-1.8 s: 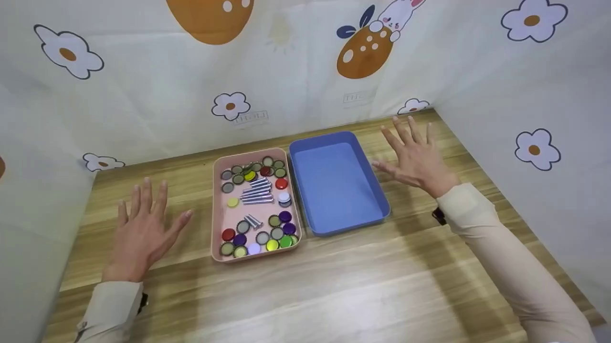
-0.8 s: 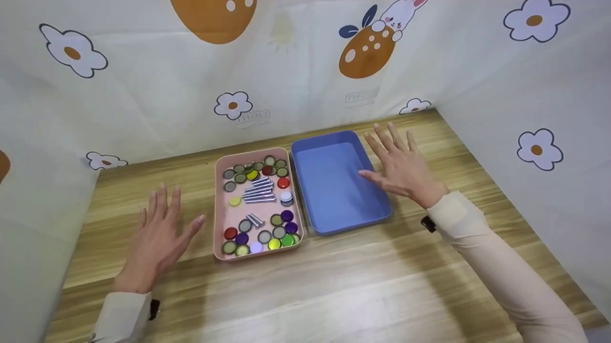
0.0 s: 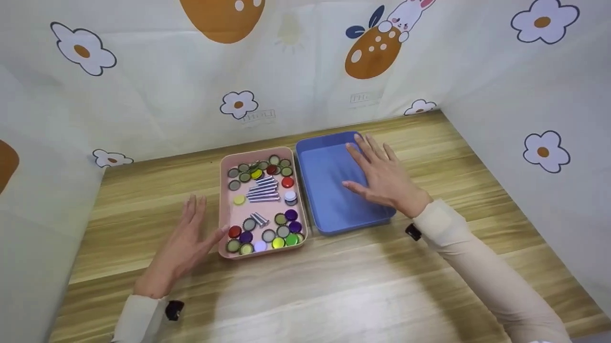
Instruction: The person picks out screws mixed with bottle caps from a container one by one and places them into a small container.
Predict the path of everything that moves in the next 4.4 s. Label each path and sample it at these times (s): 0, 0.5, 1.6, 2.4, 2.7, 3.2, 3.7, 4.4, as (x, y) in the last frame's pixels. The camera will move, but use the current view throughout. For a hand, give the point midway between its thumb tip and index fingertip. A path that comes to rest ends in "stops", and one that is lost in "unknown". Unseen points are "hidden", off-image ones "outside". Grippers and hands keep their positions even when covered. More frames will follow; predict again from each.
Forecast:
left hand: (211, 214) (220, 221) (228, 228) stops
right hand: (341, 166) (327, 176) (290, 194) (262, 204) (259, 207) (257, 218) (257, 219) (254, 224)

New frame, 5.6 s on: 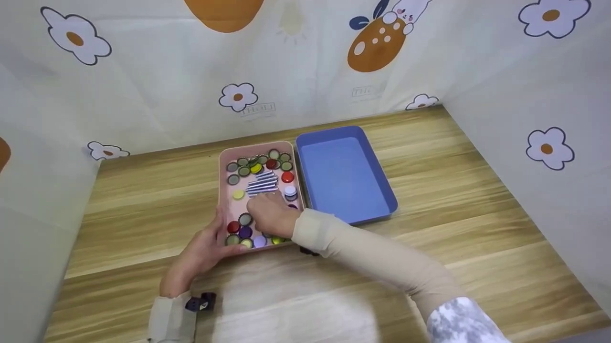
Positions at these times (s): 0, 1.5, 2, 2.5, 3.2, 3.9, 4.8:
silver screw: hidden (264, 197) (279, 169) (303, 146) (322, 147) stops
right hand: (255, 224) (267, 197) (282, 170) (304, 147) (324, 146) (333, 146) (329, 148)

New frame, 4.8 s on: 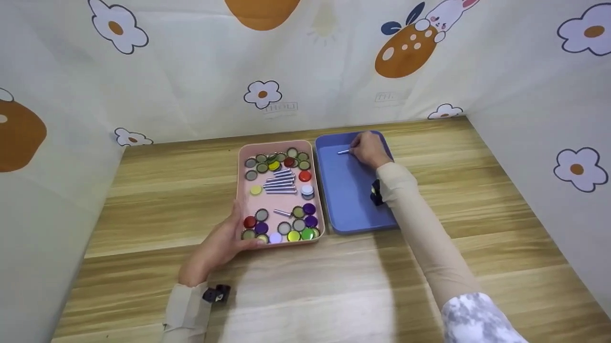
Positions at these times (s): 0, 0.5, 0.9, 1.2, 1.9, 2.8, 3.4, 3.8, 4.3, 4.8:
right hand: (348, 151) (350, 151) (351, 151) (352, 149) (352, 148) (350, 141) (346, 145) (345, 148) (342, 152) (335, 159)

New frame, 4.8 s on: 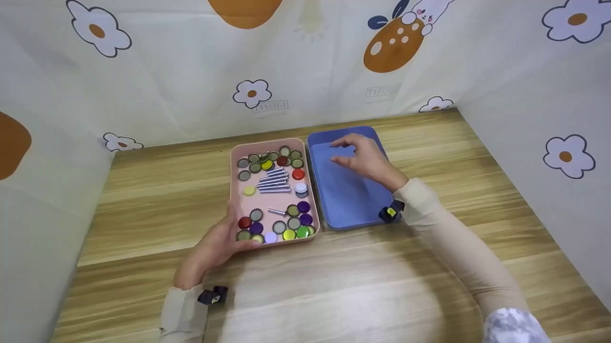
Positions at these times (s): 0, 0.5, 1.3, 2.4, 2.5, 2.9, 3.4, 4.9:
right hand: (327, 156) (321, 167) (311, 181) (285, 204) (284, 205) (279, 210) (277, 214) (282, 217)

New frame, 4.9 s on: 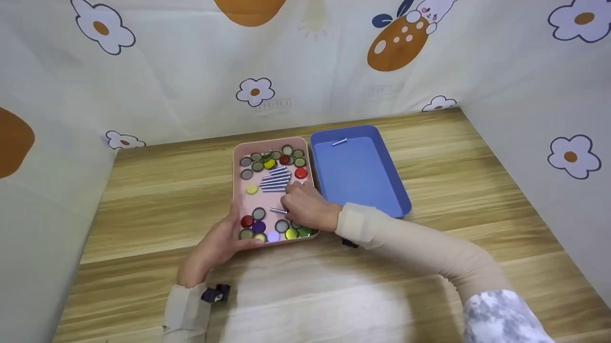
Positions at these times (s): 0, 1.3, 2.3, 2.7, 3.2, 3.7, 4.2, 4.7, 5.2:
silver screw: (279, 211) (280, 206) (287, 195) (295, 188) (306, 176) (314, 165) (321, 156) (329, 151) (335, 146)
right hand: (284, 216) (284, 209) (292, 195) (300, 189) (308, 180) (318, 169) (326, 160) (333, 154) (339, 148)

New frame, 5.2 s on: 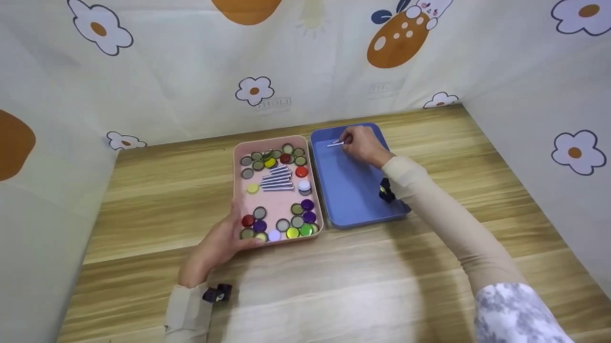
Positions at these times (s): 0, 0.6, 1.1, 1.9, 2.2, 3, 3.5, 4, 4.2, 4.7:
right hand: (340, 146) (348, 142) (348, 144) (346, 147) (344, 146) (333, 147) (319, 155) (307, 164) (302, 167) (291, 177)

